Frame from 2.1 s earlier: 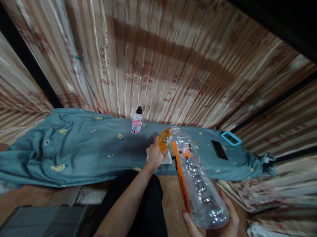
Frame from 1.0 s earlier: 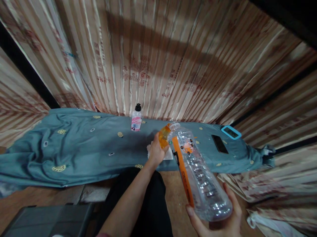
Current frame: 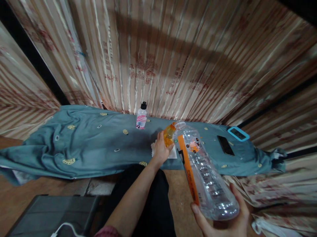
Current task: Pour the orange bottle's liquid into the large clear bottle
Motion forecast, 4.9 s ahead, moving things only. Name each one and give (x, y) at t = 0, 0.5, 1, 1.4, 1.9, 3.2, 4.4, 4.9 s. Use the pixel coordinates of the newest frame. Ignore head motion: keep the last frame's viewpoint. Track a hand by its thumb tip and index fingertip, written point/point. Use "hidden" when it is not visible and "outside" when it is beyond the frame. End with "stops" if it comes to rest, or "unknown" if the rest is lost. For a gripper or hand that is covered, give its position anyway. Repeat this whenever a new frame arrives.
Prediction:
right hand: (193, 198)/(237, 187) (190, 201)/(236, 188) (192, 199)/(239, 188) (194, 199)/(238, 188) (194, 200)/(239, 188) (196, 200)/(244, 190) (195, 200)/(242, 189) (196, 202)/(241, 189)

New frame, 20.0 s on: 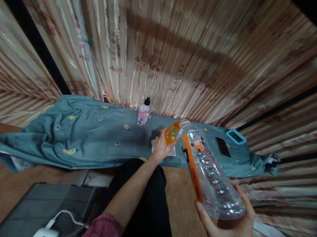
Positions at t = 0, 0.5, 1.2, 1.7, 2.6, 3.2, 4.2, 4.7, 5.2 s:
right hand: (195, 197)/(241, 187) (195, 196)/(244, 186) (197, 195)/(242, 186) (197, 196)/(243, 186) (197, 196)/(233, 183) (196, 198)/(231, 183) (197, 196)/(247, 189) stops

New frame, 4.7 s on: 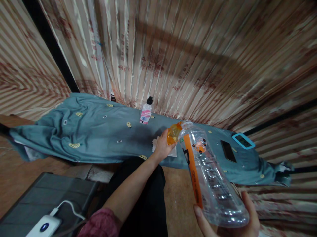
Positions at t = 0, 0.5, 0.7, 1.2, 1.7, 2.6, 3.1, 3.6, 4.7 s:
right hand: (195, 197)/(248, 192) (193, 201)/(248, 194) (193, 200)/(248, 193) (193, 200)/(248, 194) (191, 202)/(246, 194) (189, 202)/(246, 194) stops

